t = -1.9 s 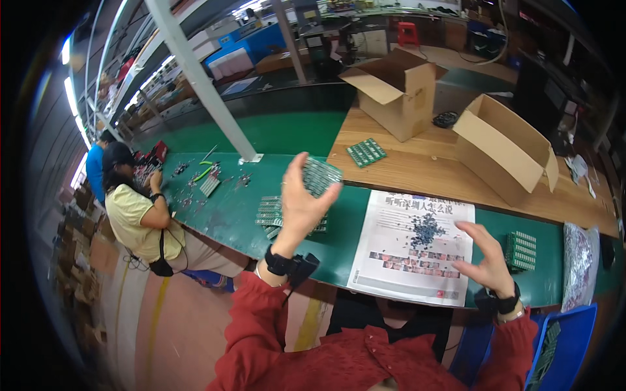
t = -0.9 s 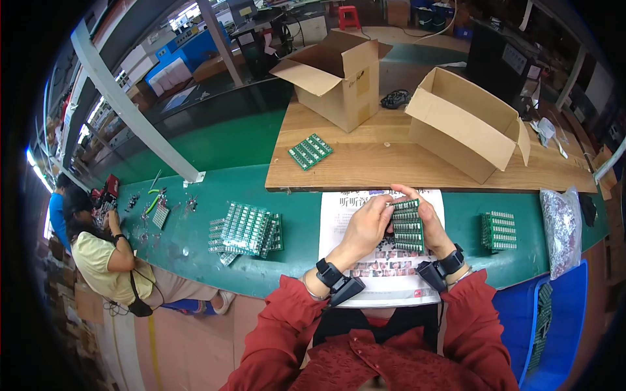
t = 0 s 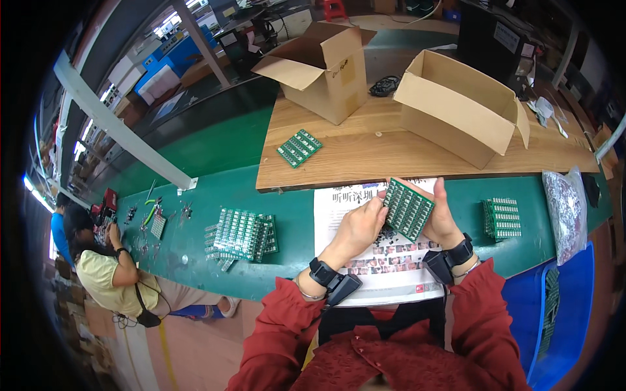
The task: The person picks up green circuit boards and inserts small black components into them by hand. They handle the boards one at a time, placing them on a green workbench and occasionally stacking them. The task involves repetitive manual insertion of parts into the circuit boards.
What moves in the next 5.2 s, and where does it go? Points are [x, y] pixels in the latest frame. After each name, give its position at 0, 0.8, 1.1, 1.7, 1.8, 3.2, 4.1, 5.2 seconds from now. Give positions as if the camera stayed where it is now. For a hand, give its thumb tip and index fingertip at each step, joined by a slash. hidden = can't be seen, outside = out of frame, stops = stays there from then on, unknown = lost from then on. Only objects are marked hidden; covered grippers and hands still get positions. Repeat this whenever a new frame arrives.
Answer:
green circuit board: [407, 208] [404, 204] [405, 204] [402, 209] [402, 209] [398, 220] [403, 209] [394, 218]
left hand: [385, 211]/[380, 205] [386, 211]/[380, 206] [387, 212]/[381, 207] [383, 209]/[378, 205] [382, 209]/[378, 205] [377, 202]/[373, 208] stops
right hand: [441, 176]/[391, 180] [423, 185]/[393, 172] [425, 186]/[394, 172] [414, 196]/[387, 176] [414, 197]/[386, 177] [416, 206]/[379, 191] [418, 197]/[388, 185] [406, 210]/[380, 195]

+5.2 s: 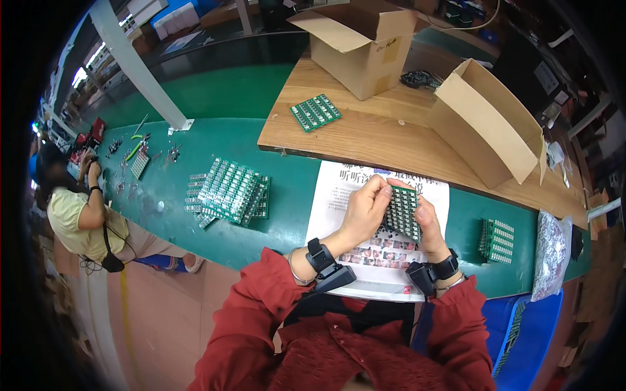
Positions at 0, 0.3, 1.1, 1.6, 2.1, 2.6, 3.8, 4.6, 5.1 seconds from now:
green circuit board: [401, 212] [408, 203] [412, 201] [416, 198] [416, 197] [419, 196] [415, 196] [410, 200] [409, 200]
left hand: [388, 188]/[385, 197] [395, 193]/[390, 195] [397, 196]/[389, 199] [399, 200]/[394, 199] [400, 200]/[394, 201] [401, 204]/[395, 204] [399, 200]/[394, 200] [398, 198]/[395, 198] [396, 193]/[393, 194]
right hand: [418, 209]/[391, 185] [427, 201]/[399, 176] [430, 198]/[404, 172] [438, 192]/[410, 167] [437, 192]/[410, 167] [439, 190]/[412, 166] [433, 191]/[405, 169] [427, 194]/[402, 171] [425, 196]/[399, 173]

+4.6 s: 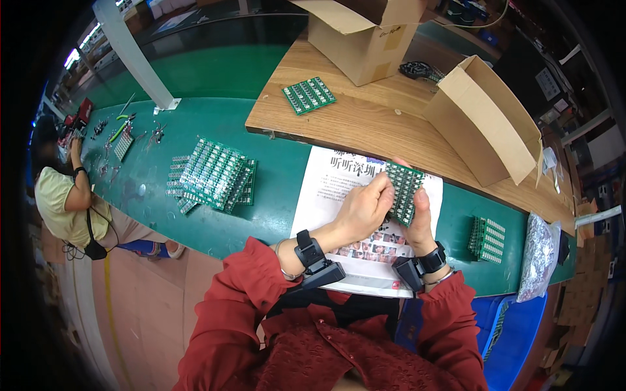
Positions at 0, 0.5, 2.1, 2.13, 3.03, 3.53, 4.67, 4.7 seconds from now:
green circuit board: [403, 193] [402, 192] [396, 194] [397, 194] [406, 188] [409, 186] [410, 177] [409, 177]
left hand: [390, 190]/[387, 190] [389, 184]/[386, 185] [394, 187]/[392, 186] [393, 187]/[392, 186] [398, 197]/[394, 194] [400, 201]/[394, 198] [408, 204]/[404, 198] [408, 204]/[404, 197]
right hand: [422, 188]/[396, 162] [420, 190]/[393, 164] [409, 197]/[394, 160] [412, 196]/[395, 160] [429, 185]/[400, 156] [433, 183]/[405, 155] [428, 183]/[412, 158] [426, 184]/[411, 158]

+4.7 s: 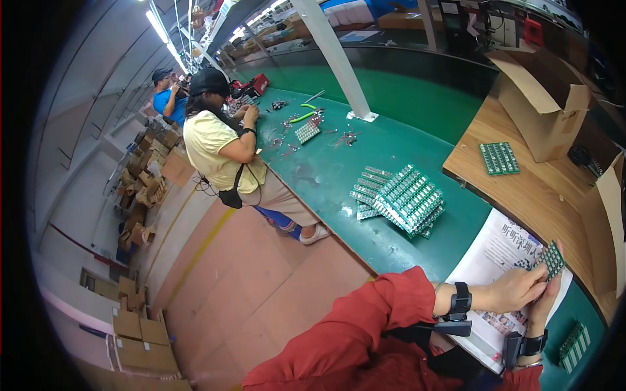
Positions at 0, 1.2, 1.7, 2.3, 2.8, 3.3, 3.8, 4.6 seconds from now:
green circuit board: [550, 263] [544, 264] [532, 273] [532, 276] [534, 278] [545, 272] [538, 271] [530, 266]
left hand: [541, 286]/[540, 279] [540, 281]/[538, 275] [533, 278]/[532, 276] [537, 267]/[535, 267] [540, 266]/[535, 271] [536, 261]/[532, 267] [540, 272]/[536, 270] [527, 243]/[539, 233]
right hand: [560, 273]/[557, 245] [553, 283]/[553, 245] [540, 279]/[540, 244] [535, 282]/[543, 244] [540, 279]/[540, 244] [569, 271]/[550, 241] [539, 276]/[547, 243] [511, 282]/[550, 245]

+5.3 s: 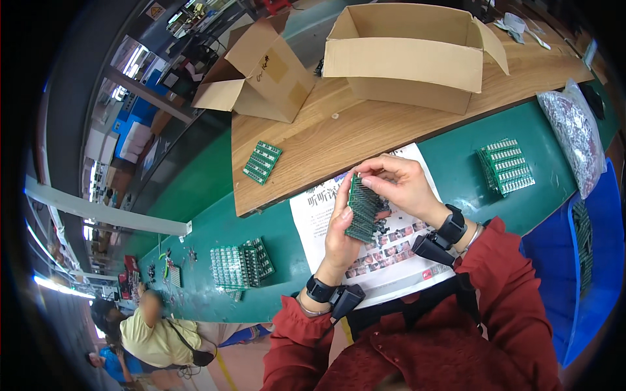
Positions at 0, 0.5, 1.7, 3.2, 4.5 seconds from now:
green circuit board: [363, 208] [361, 210] [350, 210] [341, 209] [339, 209]
left hand: [348, 210]/[354, 170] [346, 207]/[350, 172] [330, 203]/[343, 170] [315, 201]/[338, 171] [312, 202]/[336, 172]
right hand: [367, 180]/[358, 169] [369, 178]/[364, 168] [368, 187]/[350, 163] [368, 195]/[354, 168] [369, 196]/[362, 182]

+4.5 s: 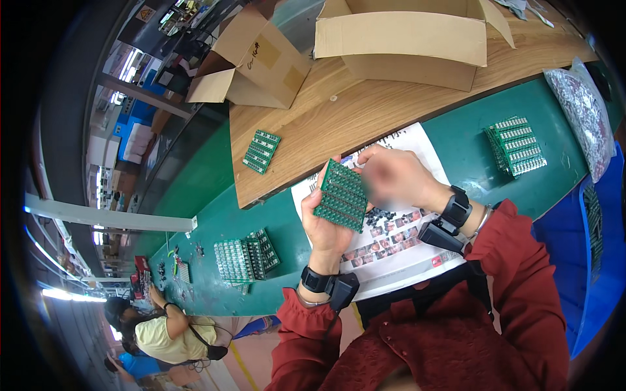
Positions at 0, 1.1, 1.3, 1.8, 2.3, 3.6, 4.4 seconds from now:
green circuit board: [342, 195] [341, 195] [348, 197] [351, 199] [355, 197] stops
left hand: [313, 189]/[337, 157] [312, 189]/[333, 159] [324, 190]/[336, 160] [331, 191]/[340, 160] [334, 191]/[343, 161] stops
right hand: [373, 180]/[365, 166] [370, 181]/[354, 158] [372, 181]/[358, 162] [368, 181]/[356, 160] [368, 181]/[361, 165] [366, 173]/[351, 154] [364, 172]/[351, 159]

